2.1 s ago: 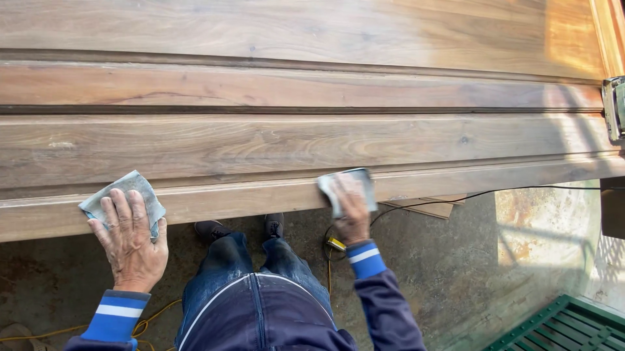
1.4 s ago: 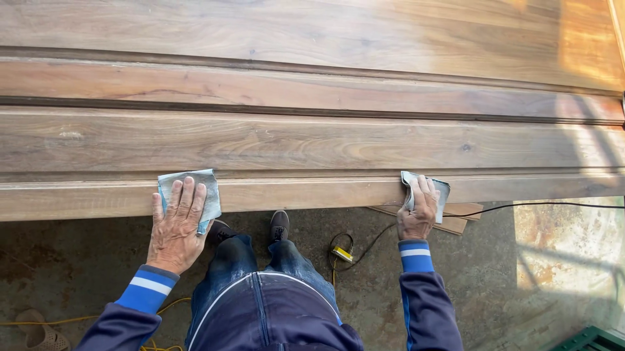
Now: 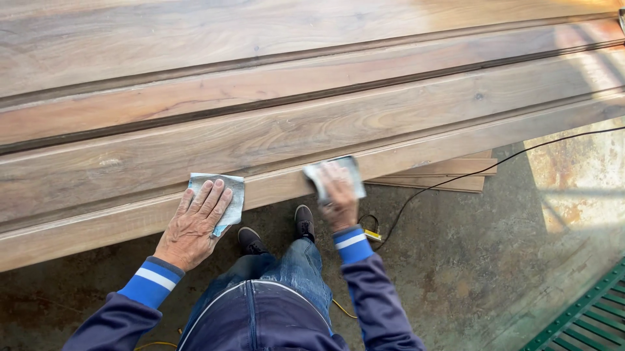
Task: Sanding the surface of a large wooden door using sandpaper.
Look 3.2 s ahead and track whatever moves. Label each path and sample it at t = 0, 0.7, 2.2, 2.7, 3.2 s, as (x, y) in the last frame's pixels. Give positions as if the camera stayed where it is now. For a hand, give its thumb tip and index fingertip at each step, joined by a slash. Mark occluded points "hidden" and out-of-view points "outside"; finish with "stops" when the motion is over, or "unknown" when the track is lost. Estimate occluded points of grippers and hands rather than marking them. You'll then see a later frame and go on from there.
gray-blue sandpaper sheet: (217, 198) (48, 229) (12, 274) outside (110, 270)
gray folded sandpaper sheet: (335, 179) (373, 183) (134, 248) (125, 252) (258, 222)
left hand: (228, 228)/(230, 192) (104, 236)/(69, 212) (58, 268)/(1, 262) (45, 273)/outside (140, 252)/(100, 266)
right hand: (329, 190)/(323, 170) (365, 191)/(355, 172) (149, 266)/(125, 261) (132, 269)/(112, 267) (273, 235)/(244, 234)

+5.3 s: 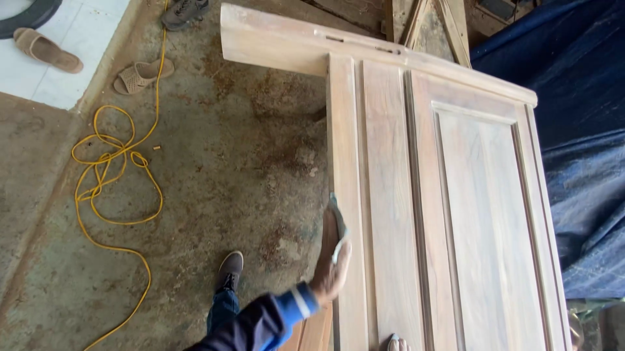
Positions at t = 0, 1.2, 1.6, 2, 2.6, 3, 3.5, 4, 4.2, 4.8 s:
gray-blue sandpaper sheet: (337, 226) (323, 148) (318, 326) (314, 234) (348, 339) (373, 246) (367, 213) (370, 208) stops
gray folded sandpaper sheet: hidden outside (400, 343) outside outside outside outside outside (360, 338) (364, 323)
left hand: (346, 250)/(335, 225) (332, 167)/(319, 141) (332, 341)/(332, 327) (325, 258)/(326, 243) (356, 350)/(344, 313) (360, 271)/(386, 253) (364, 238)/(379, 217) (360, 236)/(383, 213) (358, 236)/(384, 211) (355, 237)/(382, 208)

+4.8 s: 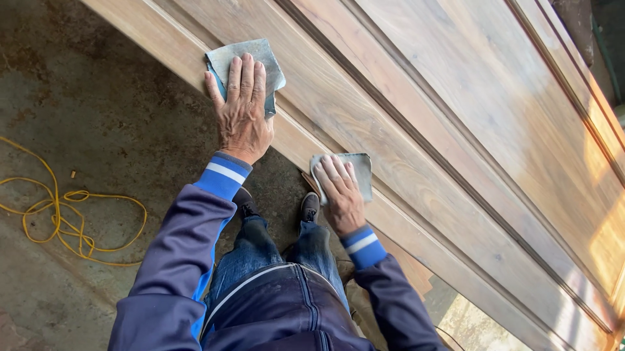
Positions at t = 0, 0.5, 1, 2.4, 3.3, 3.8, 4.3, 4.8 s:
gray-blue sandpaper sheet: (245, 74) (212, 81) (212, 80) (223, 91) (221, 91) (224, 94) (219, 89) (175, 69)
gray folded sandpaper sheet: (342, 176) (304, 179) (345, 228) (322, 115) (395, 186) (367, 159) (304, 110) (328, 111)
left hand: (272, 115)/(258, 63) (236, 112)/(220, 69) (224, 111)/(214, 69) (254, 123)/(229, 76) (253, 123)/(225, 78) (255, 126)/(226, 79) (254, 122)/(225, 75) (214, 101)/(173, 51)
right hand: (335, 197)/(324, 170) (310, 207)/(282, 185) (337, 246)/(315, 228) (313, 136)/(297, 117) (383, 198)/(362, 182) (355, 176)/(339, 159) (307, 135)/(280, 115) (320, 131)/(299, 113)

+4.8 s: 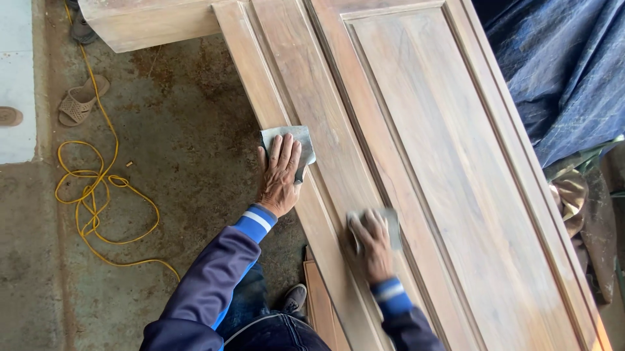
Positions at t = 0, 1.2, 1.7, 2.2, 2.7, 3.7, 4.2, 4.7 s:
gray-blue sandpaper sheet: (288, 150) (295, 179) (300, 182) (314, 227) (327, 254) (328, 248) (300, 184) (242, 55)
gray folded sandpaper sheet: (374, 230) (385, 225) (388, 223) (384, 220) (382, 222) (390, 230) (386, 221) (339, 133)
left hand: (298, 180)/(297, 141) (297, 196)/(303, 167) (298, 197)/(308, 175) (308, 242)/(321, 221) (323, 267)/(332, 245) (322, 257)/(330, 236) (290, 189)/(305, 171) (246, 84)/(255, 47)
right hand: (360, 240)/(352, 220) (373, 228)/(370, 209) (373, 226)/(372, 208) (369, 226)/(367, 206) (373, 232)/(367, 208) (379, 246)/(376, 214) (377, 230)/(376, 205) (320, 145)/(328, 117)

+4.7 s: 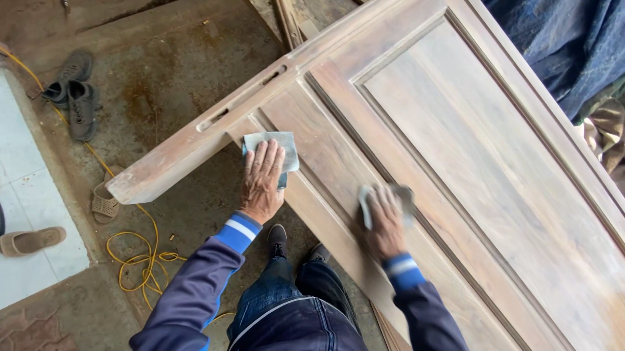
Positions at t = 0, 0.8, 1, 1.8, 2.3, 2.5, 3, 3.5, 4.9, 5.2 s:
gray-blue sandpaper sheet: (270, 156) (289, 159) (291, 162) (282, 162) (292, 207) (307, 226) (317, 234) (314, 234) (292, 213) (292, 211)
gray folded sandpaper sheet: (386, 206) (362, 171) (399, 209) (388, 199) (322, 156) (318, 176) (323, 180) (341, 205) (376, 253) (303, 149)
left hand: (281, 179)/(282, 148) (292, 182)/(299, 150) (290, 185)/(302, 156) (284, 188)/(293, 151) (300, 238)/(296, 195) (326, 247)/(310, 216) (339, 248)/(314, 223) (338, 254)/(316, 226) (311, 228)/(296, 202) (313, 230)/(297, 203)
right hand: (369, 219)/(371, 193) (349, 187)/(353, 156) (386, 222)/(391, 197) (369, 203)/(370, 176) (322, 175)/(306, 155) (317, 180)/(312, 174) (317, 182)/(312, 173) (337, 205)/(330, 198) (382, 272)/(367, 249) (312, 169)/(299, 153)

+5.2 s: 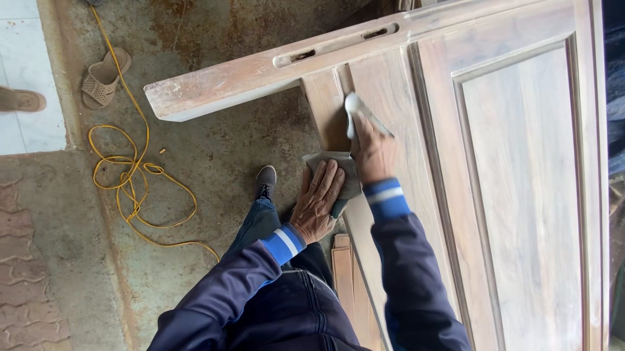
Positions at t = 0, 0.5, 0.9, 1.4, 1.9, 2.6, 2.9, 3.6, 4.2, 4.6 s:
gray-blue sandpaper sheet: (332, 177) (333, 172) (332, 172) (333, 168) (335, 167) (326, 151) (328, 157) (329, 146) stops
gray folded sandpaper sheet: (363, 118) (381, 172) (394, 210) (372, 140) (364, 91) (373, 168) (408, 309) (410, 334) (422, 350) (410, 288)
left hand: (346, 203)/(341, 172) (347, 198)/(342, 165) (347, 197)/(343, 167) (344, 191)/(340, 161) (346, 189)/(342, 159) (332, 179)/(336, 148) (347, 184)/(335, 155) (343, 169)/(333, 143) (346, 166)/(337, 141) (346, 164)/(336, 139)
right hand: (364, 142)/(358, 121) (379, 188)/(372, 166) (393, 227)/(385, 198) (364, 162)/(365, 138) (358, 112)/(357, 93) (365, 189)/(367, 169) (399, 319)/(400, 295) (400, 341)/(402, 318) outside/(415, 330) (399, 299)/(407, 280)

